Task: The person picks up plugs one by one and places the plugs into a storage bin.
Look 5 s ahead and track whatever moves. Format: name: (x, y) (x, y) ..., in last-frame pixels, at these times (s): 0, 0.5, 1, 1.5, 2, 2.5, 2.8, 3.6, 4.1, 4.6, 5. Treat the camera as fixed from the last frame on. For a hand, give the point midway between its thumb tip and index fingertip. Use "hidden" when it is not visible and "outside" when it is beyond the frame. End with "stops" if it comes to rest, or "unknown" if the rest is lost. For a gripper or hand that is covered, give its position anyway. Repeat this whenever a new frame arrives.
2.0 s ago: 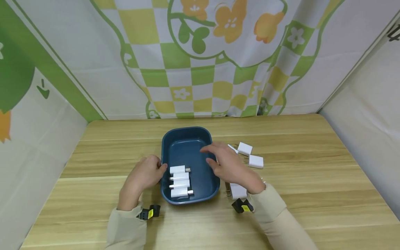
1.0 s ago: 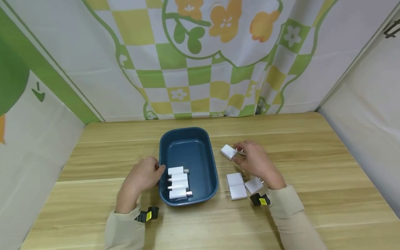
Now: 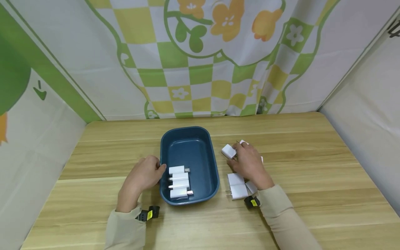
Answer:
white charger plug: (229, 151) (229, 152) (228, 152) (230, 151) (231, 149) (216, 148) (200, 151) (189, 153) (190, 153) (190, 155) (186, 158)
right hand: (225, 153) (226, 153) (225, 153) (225, 148) (224, 145) (209, 145) (192, 149) (181, 152) (182, 151) (182, 154) (177, 156)

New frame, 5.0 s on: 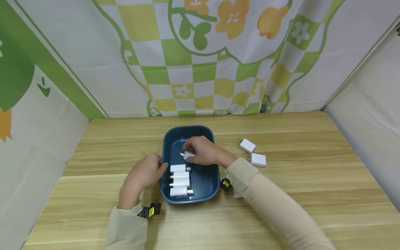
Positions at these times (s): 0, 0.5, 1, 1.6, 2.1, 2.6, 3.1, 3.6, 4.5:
white charger plug: (189, 156) (187, 159) (183, 160) stops
white charger plug: (248, 146) (248, 146) (248, 146) (248, 146) (248, 146) (248, 146) (247, 145) (246, 143) (204, 134)
right hand: (180, 154) (177, 156) (177, 157) (179, 155) (206, 142) (237, 142) (239, 145) (238, 142) (198, 133)

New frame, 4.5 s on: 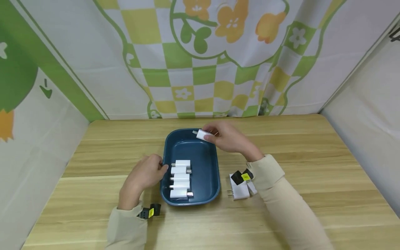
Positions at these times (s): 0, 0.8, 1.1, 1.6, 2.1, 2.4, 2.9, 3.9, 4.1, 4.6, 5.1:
white charger plug: (204, 135) (182, 151) (182, 155) stops
right hand: (198, 134) (177, 148) (177, 151) (177, 154) (176, 153) (176, 152) (182, 148) (229, 149) (234, 149) (244, 154) (246, 160)

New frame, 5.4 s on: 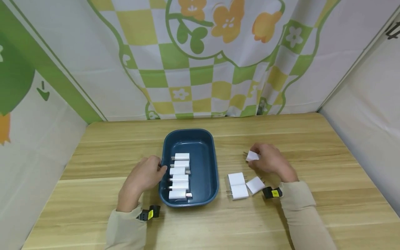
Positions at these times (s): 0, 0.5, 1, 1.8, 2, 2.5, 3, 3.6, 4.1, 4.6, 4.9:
white charger plug: (253, 156) (246, 148) (229, 139) (193, 140) (191, 143) (187, 146) (184, 149) stops
right hand: (243, 156) (236, 149) (218, 139) (184, 140) (182, 141) (179, 144) (176, 148) (175, 149) (176, 147) (186, 143) (199, 147)

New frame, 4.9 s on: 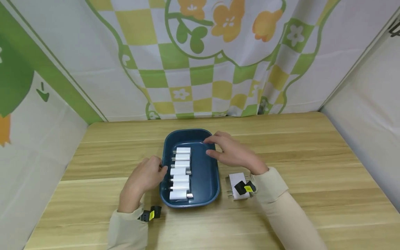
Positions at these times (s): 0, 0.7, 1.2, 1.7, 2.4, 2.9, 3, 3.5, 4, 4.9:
dark blue storage bin: (190, 167) (190, 167) (190, 168) (190, 168) (190, 168) (191, 168) (192, 168) (197, 166) stops
white charger plug: (237, 178) (237, 178) (237, 178) (237, 174) (238, 172) (238, 159) (238, 157) (219, 142) (197, 138) (194, 143)
right hand: (200, 147) (224, 170) (227, 176) (228, 171) (231, 172) (228, 159) (228, 155) (210, 140) (188, 136) (186, 140)

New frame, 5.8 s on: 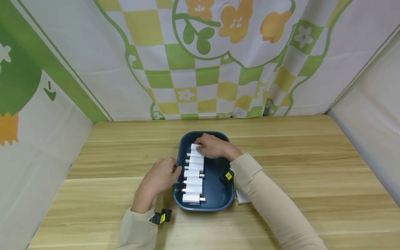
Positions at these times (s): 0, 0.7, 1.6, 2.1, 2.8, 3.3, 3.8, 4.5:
white charger plug: (242, 198) (242, 198) (242, 198) (242, 198) (242, 198) (247, 196) (251, 197) (235, 166)
right hand: (190, 145) (190, 145) (209, 149) (228, 160) (234, 194) (237, 194) (241, 196) (226, 163)

